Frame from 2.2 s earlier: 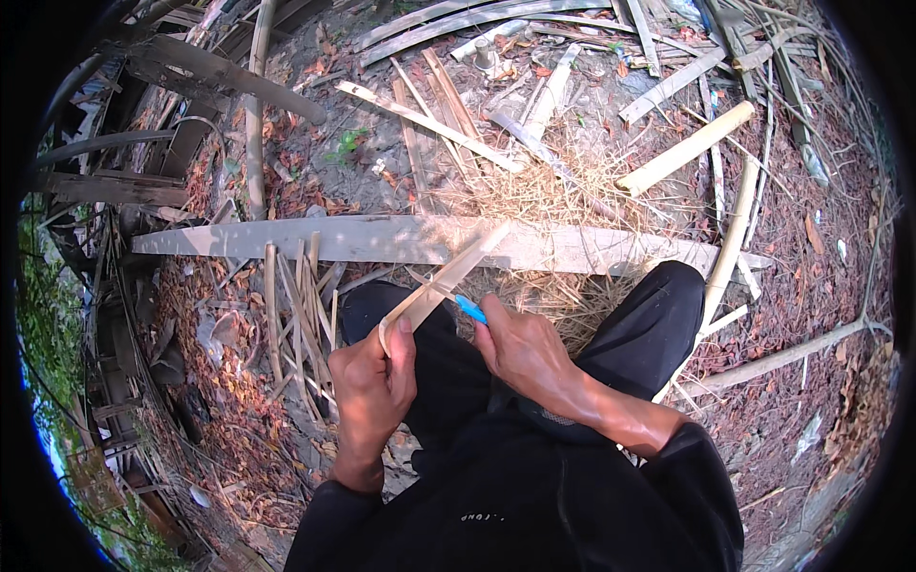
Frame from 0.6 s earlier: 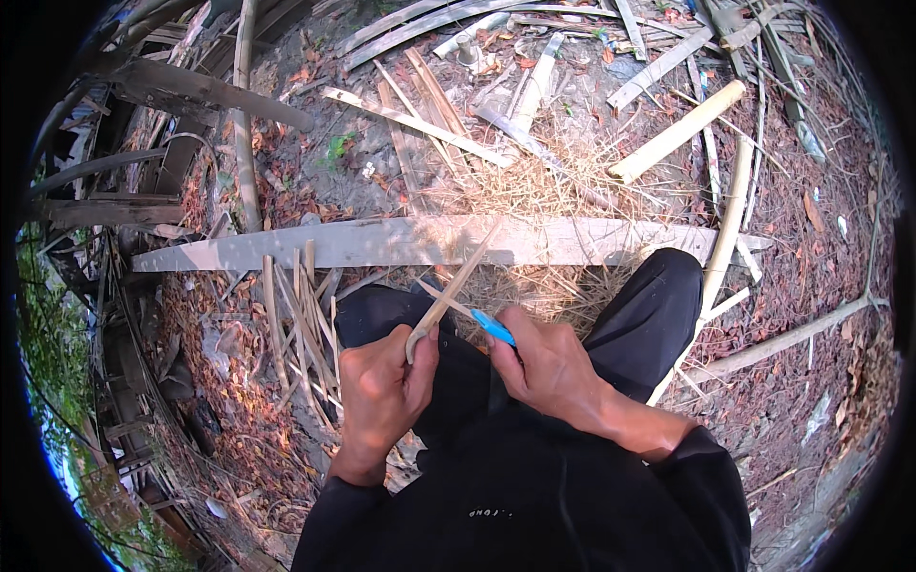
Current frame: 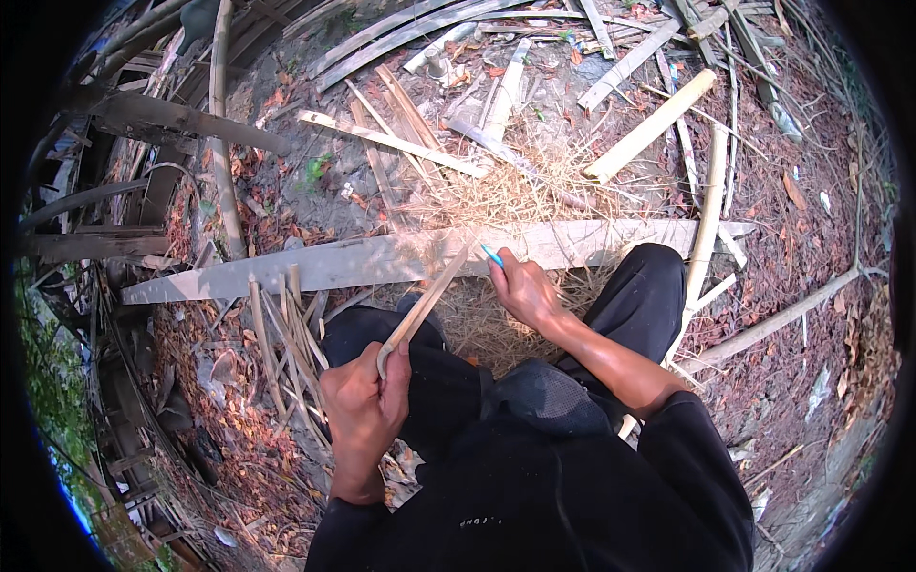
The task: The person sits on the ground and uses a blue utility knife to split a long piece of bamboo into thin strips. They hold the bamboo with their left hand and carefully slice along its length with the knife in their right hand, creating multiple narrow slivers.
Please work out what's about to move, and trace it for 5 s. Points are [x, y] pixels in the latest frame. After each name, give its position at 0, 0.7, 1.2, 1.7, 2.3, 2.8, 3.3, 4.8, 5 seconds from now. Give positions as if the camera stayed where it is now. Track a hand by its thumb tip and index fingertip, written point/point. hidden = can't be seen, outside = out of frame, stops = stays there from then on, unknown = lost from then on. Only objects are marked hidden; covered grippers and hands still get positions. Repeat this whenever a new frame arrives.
flat bamboo strip: [426, 302] [415, 296] [417, 298] [429, 300] [444, 302] [445, 296] [448, 306] [444, 299] [429, 299]
blue utility knife: [492, 256] [496, 251] [450, 283] [452, 315] [483, 314] [474, 276] [504, 277] [520, 261] [489, 246]
left hand: [403, 344]/[395, 371] [371, 334]/[373, 352] [382, 325]/[381, 337] [395, 330]/[391, 337] [414, 333]/[409, 336] [414, 329]/[412, 333] [416, 333]/[414, 350] [395, 331]/[398, 347] [380, 340]/[389, 348]
right hand: [496, 266]/[504, 267] [491, 255]/[501, 259] [461, 299]/[471, 293] [458, 339]/[472, 322] [484, 335]/[498, 326] [479, 295]/[489, 291] [501, 280]/[511, 279] [516, 263]/[528, 260] [489, 255]/[497, 252]

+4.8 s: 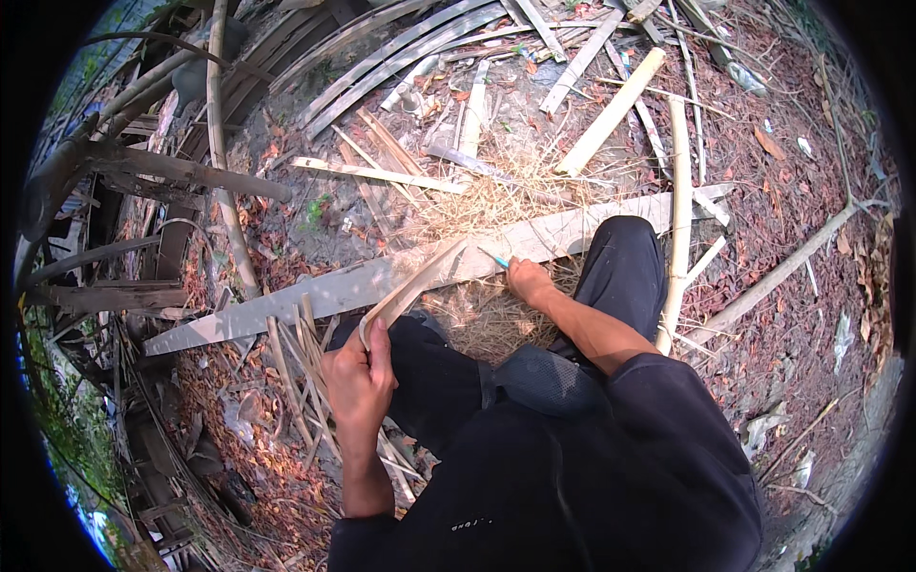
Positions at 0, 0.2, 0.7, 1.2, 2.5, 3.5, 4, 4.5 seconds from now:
flat bamboo strip: [412, 285] [401, 287] [412, 294] [405, 290] [393, 218] [342, 255] [349, 247] [383, 259]
blue utility knife: [501, 262] [465, 249] [460, 263] [478, 254] [431, 253] [453, 289] [459, 280] [500, 220]
left hand: [372, 314]/[381, 332] [363, 325]/[373, 335] [383, 337]/[379, 354] [373, 335]/[373, 357] [419, 318]/[405, 323] [204, 184]/[211, 184] [248, 198]/[240, 180] [293, 293]/[286, 286]
right hand: [497, 263]/[508, 260] [465, 257]/[474, 254] [465, 272]/[474, 271] [481, 259]/[488, 256] [407, 256]/[409, 280] [436, 314]/[452, 306] [448, 294]/[455, 287] [487, 235]/[497, 204]

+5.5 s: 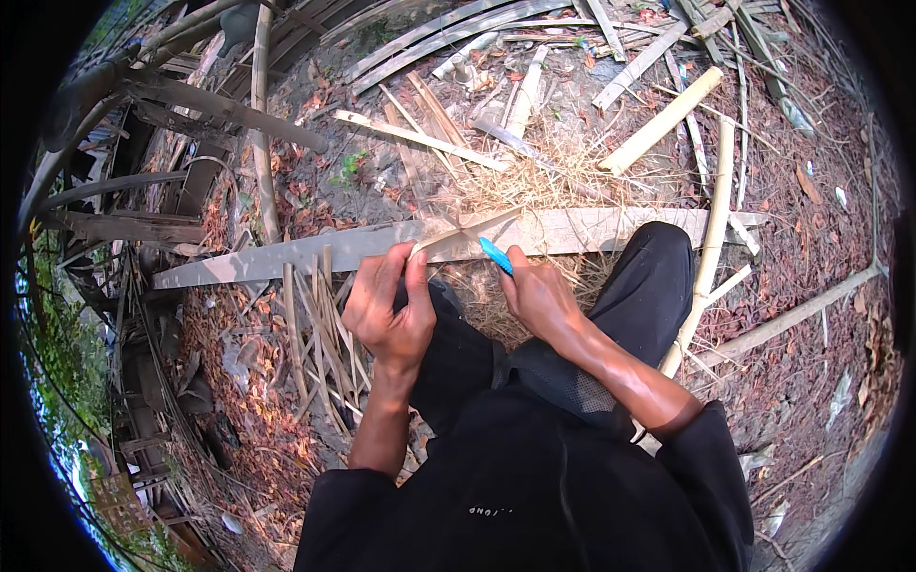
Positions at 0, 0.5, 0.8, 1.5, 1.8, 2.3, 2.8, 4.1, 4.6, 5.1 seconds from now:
flat bamboo strip: [465, 230] [469, 251] [432, 248] [440, 219] [447, 209] [459, 212] [475, 209] [525, 193] [495, 199] [481, 207]
blue utility knife: [495, 255] [529, 262] [502, 274] [522, 239] [501, 243] [489, 245] [519, 225] [535, 220] [527, 230] [528, 239]
left hand: [412, 251]/[409, 244] [419, 255]/[411, 248] [394, 250]/[389, 238] [394, 240]/[389, 225] [394, 234]/[389, 218] [409, 235]/[402, 220] [429, 234]/[425, 219] [492, 196]/[491, 174] [448, 187]/[449, 169] [433, 195]/[433, 179]
right hand: [505, 277]/[514, 268] [529, 274]/[541, 275] [509, 278]/[507, 299] [536, 234]/[539, 263] [502, 262]/[517, 261] [493, 261]/[510, 261] [524, 239]/[538, 241] [532, 230]/[544, 237] [524, 228]/[528, 247] [533, 254]/[537, 250]

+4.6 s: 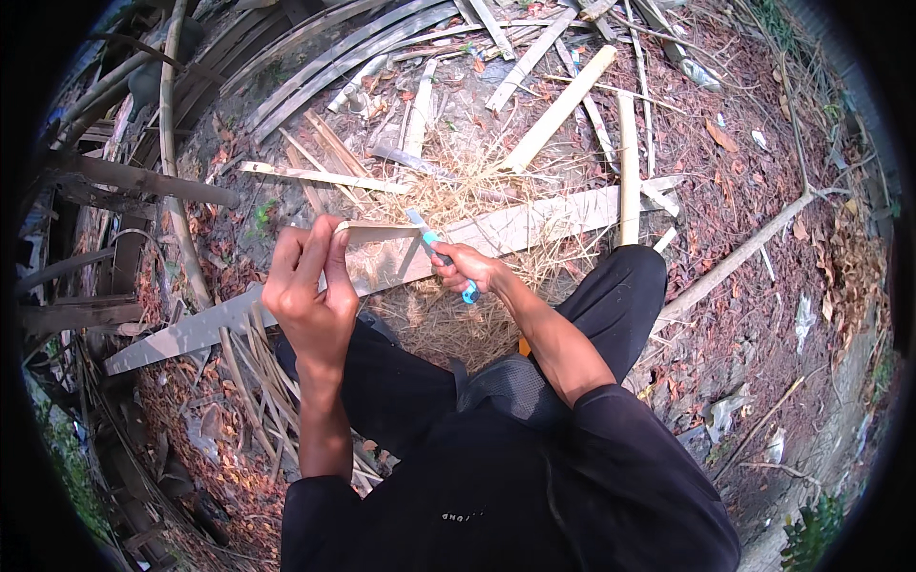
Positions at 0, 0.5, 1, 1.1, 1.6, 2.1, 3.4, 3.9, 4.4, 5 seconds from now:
flat bamboo strip: [381, 232] [369, 243] [385, 242] [383, 245] [374, 244] [372, 242] [385, 236] [360, 229] [362, 229] [341, 250]
left hand: [334, 230]/[330, 213] [322, 240]/[318, 225] [358, 259]/[351, 238] [359, 262]/[351, 240] [346, 266]/[339, 248] [346, 265]/[337, 243] [356, 262]/[353, 240] [323, 245]/[320, 223] [331, 247]/[323, 225] [283, 277]/[275, 260]
right hand: [433, 244]/[441, 263] [445, 270]/[447, 264] [442, 277]/[453, 278] [442, 270]/[454, 267] [442, 261]/[463, 267] [446, 273]/[452, 265] [435, 258]/[438, 268] [446, 266]/[444, 255] [426, 246]/[432, 247] [434, 261]/[439, 259]

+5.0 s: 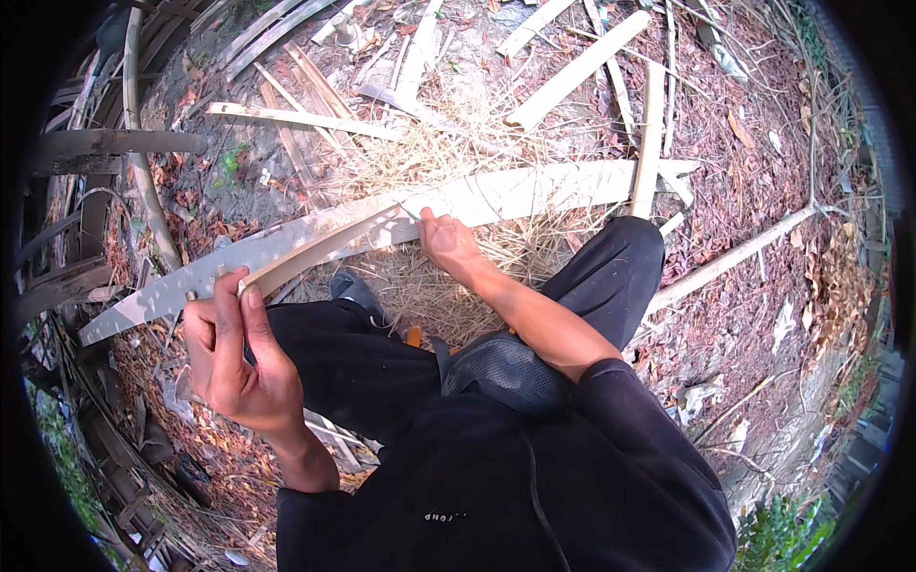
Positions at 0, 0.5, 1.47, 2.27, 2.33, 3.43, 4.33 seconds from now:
flat bamboo strip: [321, 247] [309, 269] [325, 274] [342, 289] [337, 290] [363, 281] [326, 290]
blue utility knife: [417, 217] [423, 215] [412, 216] [427, 221] [424, 225] [424, 212] [403, 275]
left hand: [246, 291]/[234, 270] [222, 330]/[212, 312] [257, 345]/[242, 327] [289, 358]/[279, 342] [290, 357]/[279, 341] [316, 341]/[306, 319] [283, 335]/[267, 316]
right hand: [424, 227]/[429, 224] [421, 222]/[429, 221] [415, 228]/[421, 221] [432, 227]/[439, 224] [425, 231]/[433, 227] [431, 229]/[437, 229] [409, 282]/[422, 276]

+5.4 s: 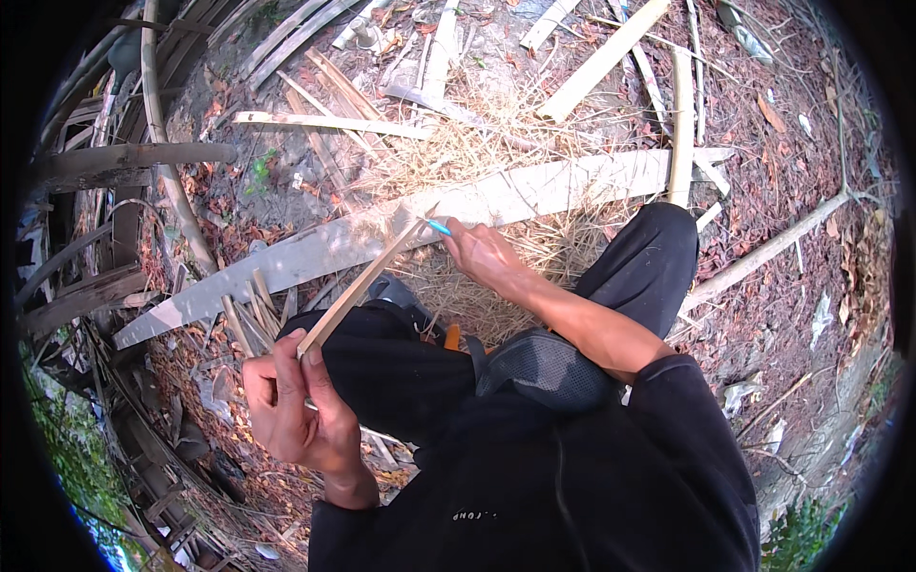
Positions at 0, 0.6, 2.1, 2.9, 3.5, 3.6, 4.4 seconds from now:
blue utility knife: [439, 227] [445, 222] [459, 227] [453, 221] [471, 224] [465, 224] [457, 226]
left hand: [306, 343]/[292, 324] [293, 343]/[281, 328] [291, 336]/[276, 320] [290, 348]/[279, 335] [293, 349]/[280, 332] [288, 350]/[275, 333] [284, 355]/[273, 339]

